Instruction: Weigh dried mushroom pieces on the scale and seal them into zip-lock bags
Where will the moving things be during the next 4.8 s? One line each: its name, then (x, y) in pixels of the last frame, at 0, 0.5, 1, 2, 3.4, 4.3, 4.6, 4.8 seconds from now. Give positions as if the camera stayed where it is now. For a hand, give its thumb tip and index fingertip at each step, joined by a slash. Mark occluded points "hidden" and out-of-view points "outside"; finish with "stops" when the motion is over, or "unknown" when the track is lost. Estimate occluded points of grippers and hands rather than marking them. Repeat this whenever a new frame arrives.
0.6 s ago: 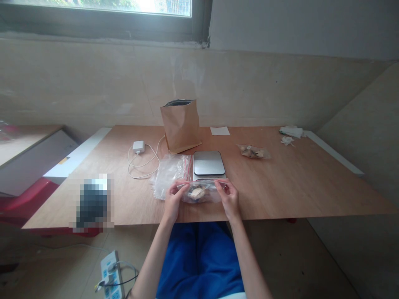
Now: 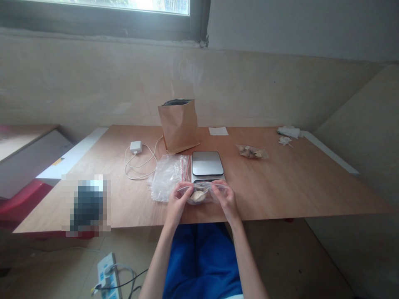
clear zip-lock bag of dried mushrooms: (201, 194) (203, 195) (204, 197) (206, 199) (203, 201) (205, 201) (207, 202) (211, 201)
left hand: (193, 188)/(193, 186) (194, 188)/(194, 187) (199, 191)/(198, 192) (203, 193)/(203, 192) (199, 193)/(199, 193) (201, 191)/(201, 191) (203, 192)/(203, 191) (203, 190)/(204, 188)
right hand: (213, 186)/(211, 186) (216, 185)/(214, 187) (215, 187)/(212, 187) (212, 190)/(208, 191) (208, 191)/(207, 193) (209, 188)/(205, 193) (217, 187)/(209, 195) (226, 187)/(212, 181)

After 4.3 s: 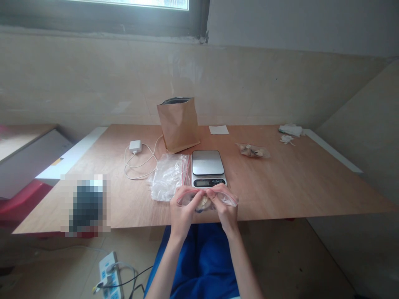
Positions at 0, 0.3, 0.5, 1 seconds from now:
clear zip-lock bag of dried mushrooms: (205, 201) (208, 203) (212, 201) (224, 201)
left hand: (201, 191)/(201, 191) (203, 192)/(204, 191) (203, 190)/(204, 188) (205, 184)/(215, 183)
right hand: (210, 188)/(205, 194) (218, 187)/(210, 196) (226, 187)/(212, 180) (245, 176)/(233, 181)

